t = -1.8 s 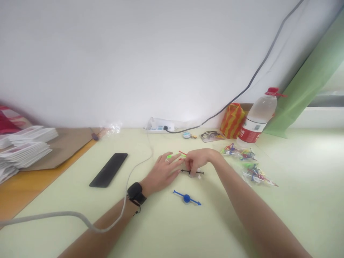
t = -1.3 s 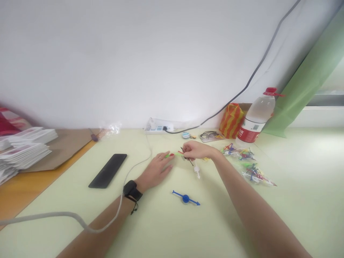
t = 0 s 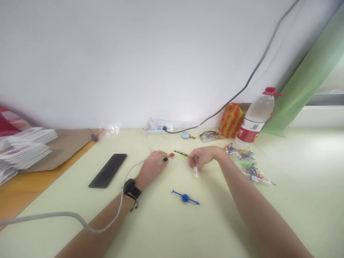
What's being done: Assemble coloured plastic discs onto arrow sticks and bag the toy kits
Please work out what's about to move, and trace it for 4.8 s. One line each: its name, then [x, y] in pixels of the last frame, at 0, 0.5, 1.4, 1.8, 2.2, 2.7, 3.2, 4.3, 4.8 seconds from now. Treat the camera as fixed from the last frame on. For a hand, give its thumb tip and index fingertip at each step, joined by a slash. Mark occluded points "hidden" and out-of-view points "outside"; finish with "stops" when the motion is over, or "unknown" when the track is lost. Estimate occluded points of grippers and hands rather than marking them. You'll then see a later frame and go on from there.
white arrow stick: [196, 167] [177, 158] [180, 156] stops
white disc: [196, 169] [176, 156] [174, 166] [172, 160] stops
yellow arrow stick: [208, 158] [208, 158] [208, 158] [208, 158] [205, 157] [179, 155] [170, 156] [177, 160] [178, 156]
yellow disc: [206, 158] [206, 158] [206, 158] [206, 158] [206, 157] [176, 152] [170, 157] [167, 168] [164, 163]
blue arrow stick: [185, 198] [185, 198] [185, 198] [185, 198] [185, 198] [185, 198] [185, 198] [185, 198] [183, 184]
blue disc: [185, 198] [185, 198] [185, 198] [185, 198] [185, 198] [185, 198] [185, 198] [185, 198] [182, 184]
left hand: [166, 160]/[169, 159] [172, 161]/[173, 155] [174, 167]/[173, 168] [171, 163]/[175, 161] [175, 170]/[178, 159] [173, 163]/[175, 151] [169, 161]/[172, 158] [169, 168]/[170, 170] [167, 162]/[171, 159]
right hand: [199, 173]/[193, 169] [177, 159]/[177, 156] [176, 156]/[176, 146] [190, 156]/[189, 152] [210, 162]/[209, 158] [176, 159]/[177, 150] [170, 160]/[170, 156] [179, 172]/[183, 168] [181, 184]/[180, 181]

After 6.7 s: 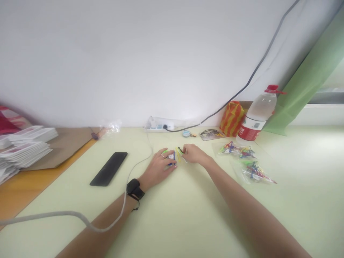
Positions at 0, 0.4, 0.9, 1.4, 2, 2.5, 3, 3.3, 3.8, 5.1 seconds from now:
black arrow stick: [181, 150] [180, 152] [178, 157] [176, 157] [174, 159] stops
green arrow stick: [180, 155] [179, 157] [177, 158] hidden hidden hidden hidden hidden [173, 159] hidden
clear plastic bag: [227, 148] [227, 148] [227, 148] [227, 148] [227, 148] [227, 148] [227, 148] [227, 148] [228, 147] [206, 143]
left hand: [175, 167]/[177, 164] [173, 165]/[177, 162] [173, 164]/[175, 152] [173, 162]/[173, 152] [170, 161]/[172, 152] [172, 161]/[172, 152] [159, 153]/[163, 147] [145, 136]/[156, 135] [117, 121]/[127, 117] [197, 149]/[198, 136]
right hand: [183, 156]/[184, 155] [179, 157]/[179, 154] [180, 160]/[175, 158] [176, 161]/[174, 156] [174, 159]/[173, 156] [175, 159]/[170, 157] [173, 158]/[171, 156] [173, 158]/[170, 155] [223, 136]/[224, 136] [208, 138]/[210, 141]

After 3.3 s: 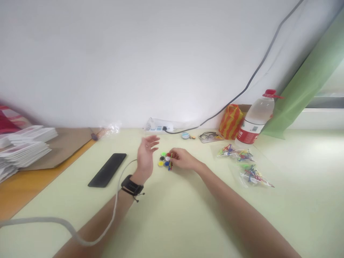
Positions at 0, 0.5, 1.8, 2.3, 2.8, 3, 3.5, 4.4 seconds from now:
clear plastic bag: [226, 150] [226, 150] [204, 146] [203, 147] [211, 129] [199, 122] [196, 122] [196, 122]
red arrow stick: hidden hidden [200, 148] [197, 153] [197, 158] [197, 158] [198, 158] [187, 146]
red disc: hidden hidden [200, 147] [197, 154] [196, 159] [196, 159] [192, 154] [185, 146]
blue arrow stick: hidden hidden [207, 147] [204, 152] [204, 162] stops
blue disc: hidden hidden [207, 147] [205, 152] [204, 162] stops
white arrow stick: hidden hidden hidden [208, 161] [213, 176] stops
left hand: [144, 138]/[155, 137] [116, 123]/[126, 118] [196, 152]/[197, 138] [198, 159]/[198, 151] [197, 161]/[196, 153] [198, 162]/[197, 155] [203, 165]/[202, 165] [187, 146]/[187, 147]
right hand: [171, 159]/[169, 157] [222, 139]/[223, 138] [206, 140]/[208, 144] [205, 135]/[206, 138] [221, 125]/[216, 125] [212, 121]/[212, 118] [200, 147]/[195, 146] [189, 153]/[194, 154]

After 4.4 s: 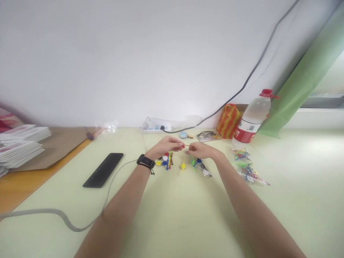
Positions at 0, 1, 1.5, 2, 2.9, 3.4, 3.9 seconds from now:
red arrow stick: [184, 145] [179, 143] [181, 141] [187, 143] [192, 158] stops
red disc: [183, 145] [178, 143] [180, 141] [182, 144] [180, 155] stops
yellow arrow stick: [183, 166] [183, 166] [183, 166] [183, 166] [201, 158] [188, 144] [192, 150]
yellow disc: [183, 166] [183, 166] [183, 166] [183, 166] [199, 158] [187, 143] [185, 152]
left hand: [185, 145]/[185, 147] [182, 147]/[181, 138] [183, 145]/[184, 132] [187, 149]/[184, 148] [183, 153]/[183, 148] [190, 146]/[192, 142] [189, 155]/[188, 153]
right hand: [187, 153]/[192, 153] [181, 143]/[181, 142] [182, 142]/[183, 142] [186, 146]/[185, 146] [200, 158]/[202, 157] [188, 144]/[189, 144] [191, 152]/[190, 148]

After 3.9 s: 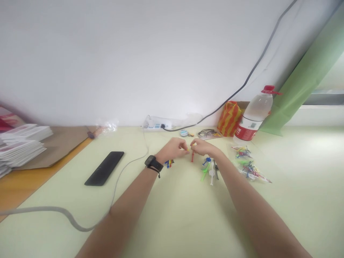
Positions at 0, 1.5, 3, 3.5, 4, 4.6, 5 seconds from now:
yellow arrow stick: [193, 148] hidden [197, 156] stops
blue arrow stick: [207, 161] [191, 144] [187, 140] [198, 153] [194, 155] stops
blue disc: [208, 160] [190, 144] [186, 139] [186, 163] [180, 159] stops
green arrow stick: [206, 171] [206, 171] [206, 171] [206, 171] [206, 172] [196, 152] [188, 139]
green disc: [206, 171] [206, 171] [206, 171] [206, 171] [206, 171] [196, 151] [188, 139]
left hand: [189, 153]/[188, 152] [190, 150]/[192, 138] [187, 142]/[189, 139] [185, 167]/[188, 165] [181, 163]/[184, 154] [183, 151]/[183, 146] [192, 145]/[191, 136]
right hand: [191, 150]/[191, 146] [190, 145]/[189, 143] [187, 141]/[188, 140] [194, 150]/[193, 146] [206, 171]/[207, 167] [196, 150]/[199, 150] [189, 140]/[192, 139]

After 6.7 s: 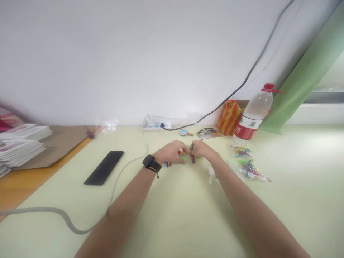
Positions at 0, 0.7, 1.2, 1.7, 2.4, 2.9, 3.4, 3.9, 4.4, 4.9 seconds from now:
white arrow stick: [211, 173] [211, 173] [205, 164] [188, 140] [184, 138] [196, 151] [196, 155] stops
white disc: [211, 171] [211, 171] [206, 165] [188, 140] [183, 138] [186, 153] [180, 164] [179, 161] stops
black arrow stick with disc: [216, 168] [216, 168] [216, 168] [216, 168] [216, 168] [216, 168] [216, 170] [215, 171] [208, 160] [190, 137]
left hand: [186, 163]/[187, 157] [182, 160]/[185, 151] [178, 158]/[182, 149] [189, 144]/[189, 141] [187, 139]/[185, 141] [190, 162]/[188, 158] [182, 168]/[184, 167] [180, 164]/[184, 162] [187, 158]/[187, 154] [193, 140]/[193, 135]
right hand: [190, 155]/[192, 149] [208, 171]/[210, 165] [206, 164]/[201, 162] [186, 139]/[186, 135] [183, 142]/[184, 140] [193, 152]/[194, 149] [211, 170]/[216, 164] [214, 166]/[211, 161] [204, 154]/[201, 149] [192, 130]/[194, 126]

